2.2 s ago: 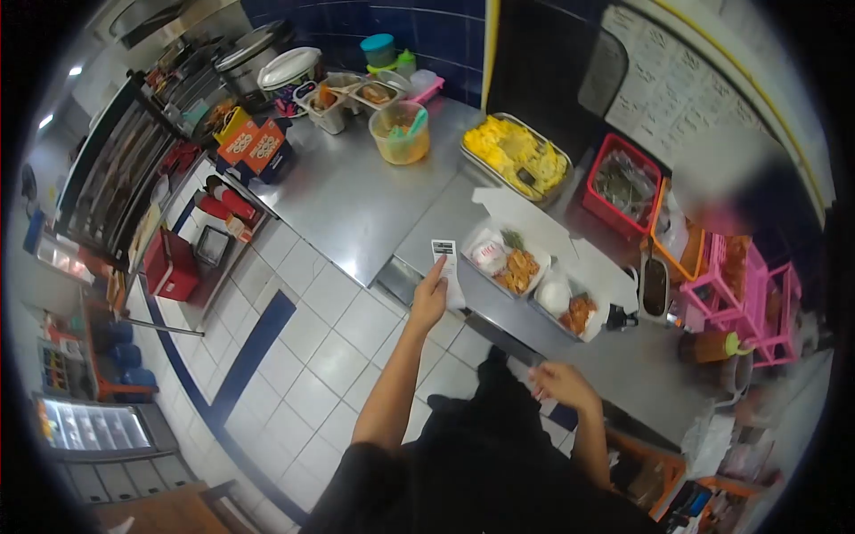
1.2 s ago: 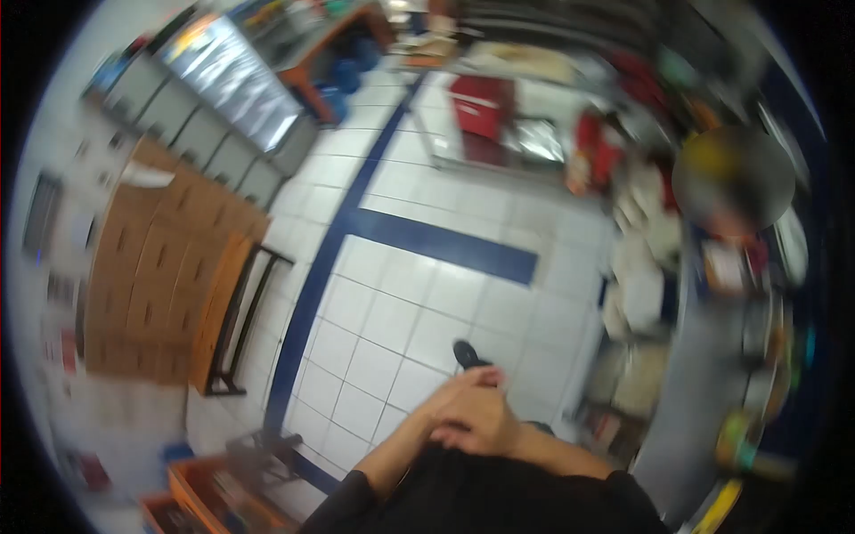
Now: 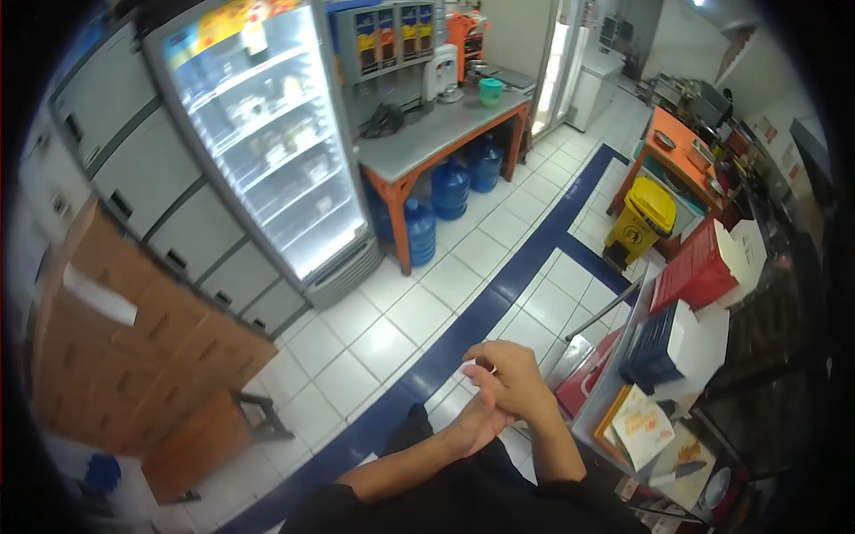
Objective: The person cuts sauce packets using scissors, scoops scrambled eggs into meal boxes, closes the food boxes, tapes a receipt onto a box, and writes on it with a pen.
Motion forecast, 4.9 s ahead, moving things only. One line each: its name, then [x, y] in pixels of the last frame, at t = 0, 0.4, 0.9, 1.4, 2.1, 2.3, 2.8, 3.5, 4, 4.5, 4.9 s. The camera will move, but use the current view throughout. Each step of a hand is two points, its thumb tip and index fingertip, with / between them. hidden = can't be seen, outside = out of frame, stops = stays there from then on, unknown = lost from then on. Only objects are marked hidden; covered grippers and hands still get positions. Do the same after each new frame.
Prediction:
green lidded plastic pitcher: [490, 92] [490, 92] [490, 92] [490, 92] [490, 92] [490, 92] [490, 92] [494, 82] [495, 49] [493, 41] [495, 60]
left hand: [482, 387]/[531, 369] [512, 177]/[518, 187] [463, 100]/[464, 101] [440, 87]/[441, 88] [442, 75]/[440, 76] [442, 71]/[440, 71] [445, 75]/[444, 77] stops
right hand: [468, 374]/[479, 362] [562, 277]/[566, 284] [526, 114]/[526, 117] [546, 173]/[548, 180] [543, 134]/[543, 138] [537, 131]/[538, 135] [497, 76]/[497, 80] [501, 71]/[502, 78] [503, 41]/[502, 45] [500, 32]/[502, 38] [501, 52]/[503, 58]

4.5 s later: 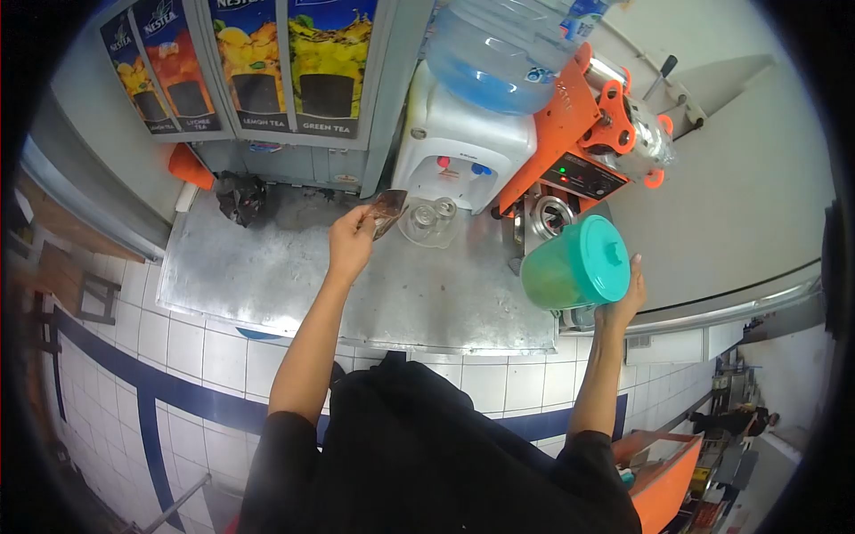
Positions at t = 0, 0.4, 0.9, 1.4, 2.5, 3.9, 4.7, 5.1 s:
green lidded plastic pitcher: [578, 264] [533, 291] [487, 321] stops
strip of brown sauce packets: [386, 212] [365, 235] [223, 323] [111, 357] hidden hidden hidden hidden
left hand: [370, 217]/[377, 210] [347, 242]/[355, 235] [217, 332]/[224, 328] [109, 373]/[111, 364] unknown
right hand: [637, 253]/[618, 271] [586, 281]/[570, 295] [499, 371]/[489, 366] [117, 350]/[116, 361] unknown

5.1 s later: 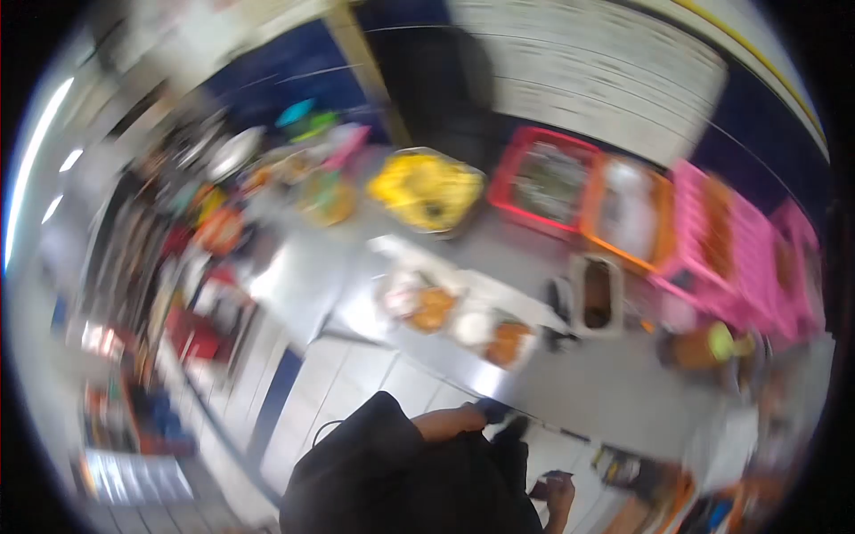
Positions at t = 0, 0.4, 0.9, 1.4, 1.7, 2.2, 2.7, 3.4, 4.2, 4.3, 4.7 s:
strip of brown sauce packets: [544, 487] [472, 419] [249, 360] [197, 298] [210, 288] [218, 303] [212, 334] [241, 413] hidden hidden hidden
left hand: [479, 427]/[478, 425] [404, 436]/[400, 436] [294, 419]/[298, 422] [233, 353]/[237, 359] [213, 308]/[218, 319] [181, 234]/[179, 232] [185, 245]/[183, 239] [239, 363]/[247, 362] [341, 415]/[347, 398] [359, 436]/[366, 422] [440, 481]/[444, 469]
right hand: [553, 477]/[553, 474] [467, 417]/[465, 416] [244, 355]/[247, 348] [194, 301]/[197, 298] [207, 287]/[212, 284] [219, 296]/[222, 297] [214, 329]/[218, 331] [244, 414]/[247, 416] [301, 485]/[305, 482] [317, 495]/[319, 492] [384, 529]/[381, 527]

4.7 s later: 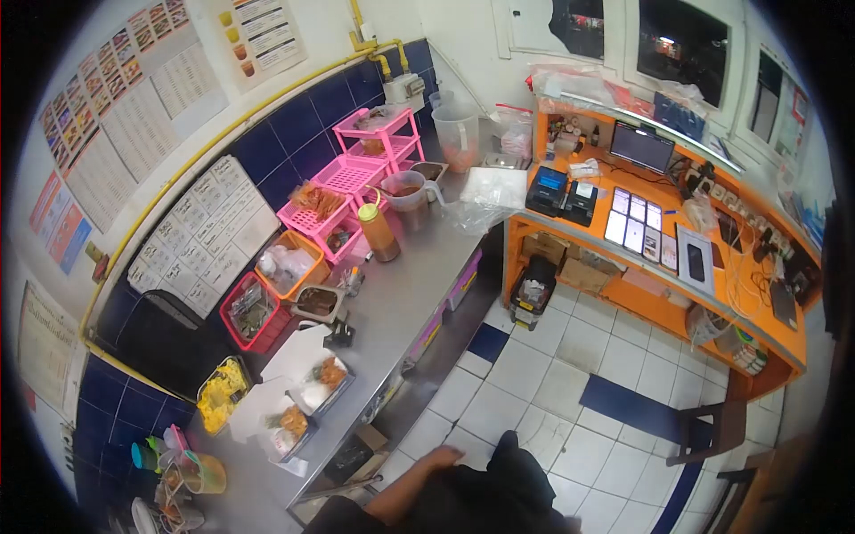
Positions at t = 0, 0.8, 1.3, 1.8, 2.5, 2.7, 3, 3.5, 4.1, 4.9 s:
strip of brown sauce packets: hidden hidden hidden [560, 268] [424, 240] [418, 236] [403, 230] [396, 235] stops
black-handled scissors: hidden hidden [458, 120] [444, 249] [410, 292] [399, 280] [393, 268] [393, 260] [396, 261] [401, 259]
left hand: [466, 453]/[460, 452] [464, 106]/[464, 104] [454, 116]/[452, 116] [434, 244]/[434, 249] [412, 301]/[399, 291] [405, 282]/[403, 282] [399, 271]/[395, 267] [394, 265]/[395, 258] [396, 265]/[399, 259] [405, 259]/[408, 256]
right hand: [553, 510]/[554, 514] [584, 344]/[584, 350] [582, 312]/[582, 315] [553, 261]/[551, 264] [428, 243]/[418, 235] [421, 239]/[411, 230] [410, 232]/[392, 228] [404, 235]/[383, 234] [404, 238]/[380, 237] [408, 240]/[380, 244]

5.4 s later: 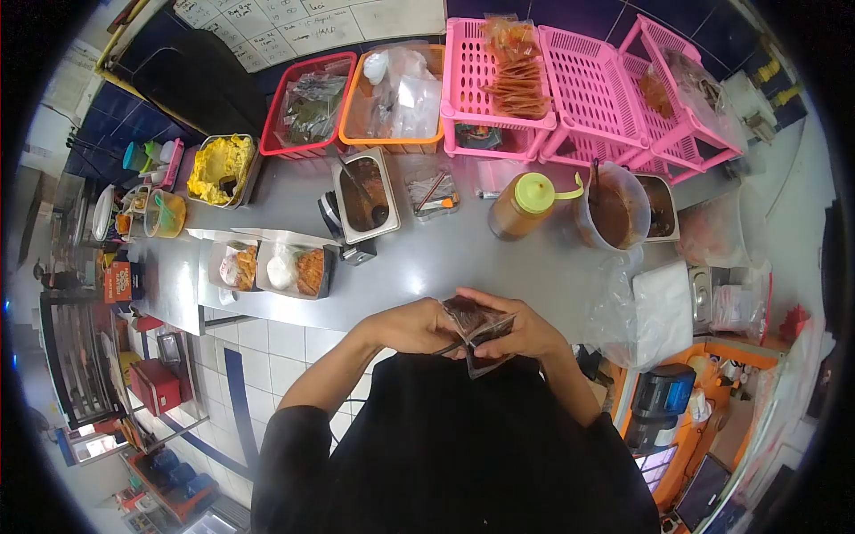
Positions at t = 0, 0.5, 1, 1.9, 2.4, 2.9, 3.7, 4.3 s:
strip of brown sauce packets: [478, 334] [481, 331] [534, 281] [625, 180] [450, 294] [455, 317] [465, 333] [463, 337]
black-handled scissors: [458, 344] [470, 339] [472, 343] [468, 323] [408, 269] [426, 296] [423, 354] [425, 356]
left hand: [461, 355]/[469, 351] [464, 356]/[482, 341] [465, 361]/[492, 343] [459, 355]/[477, 316] [440, 280]/[422, 268] [449, 301]/[440, 285] [410, 381]/[429, 347] [411, 375]/[435, 350]

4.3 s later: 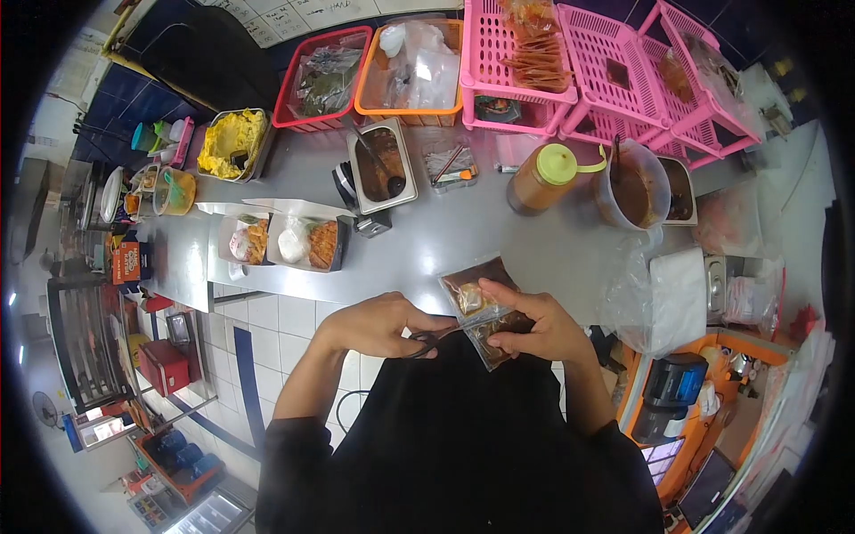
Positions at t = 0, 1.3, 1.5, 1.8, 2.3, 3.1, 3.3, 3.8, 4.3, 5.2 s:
strip of brown sauce packets: [486, 312] [494, 314] [494, 317] [494, 318] [498, 317] [496, 298] [495, 308] [494, 323] [505, 337] [698, 254]
black-handled scissors: [445, 332] [453, 338] [454, 339] [457, 340] [458, 338] [461, 332] [464, 329] [475, 338] [484, 331] [501, 317]
left hand: [429, 352]/[455, 326] [434, 350]/[464, 333] [439, 346]/[470, 333] [450, 353]/[476, 337] [441, 344]/[468, 336] [449, 343]/[465, 335] [453, 339]/[466, 332] [454, 350]/[470, 346] [473, 344]/[494, 340] [501, 336]/[520, 305]
right hand: [495, 342]/[480, 284] [501, 347]/[493, 285] [499, 348]/[491, 287] [498, 350]/[492, 286] [502, 350]/[497, 286] [508, 325]/[505, 273] [503, 328]/[499, 274] [501, 345]/[490, 282] [504, 361]/[490, 291] [692, 268]/[701, 226]

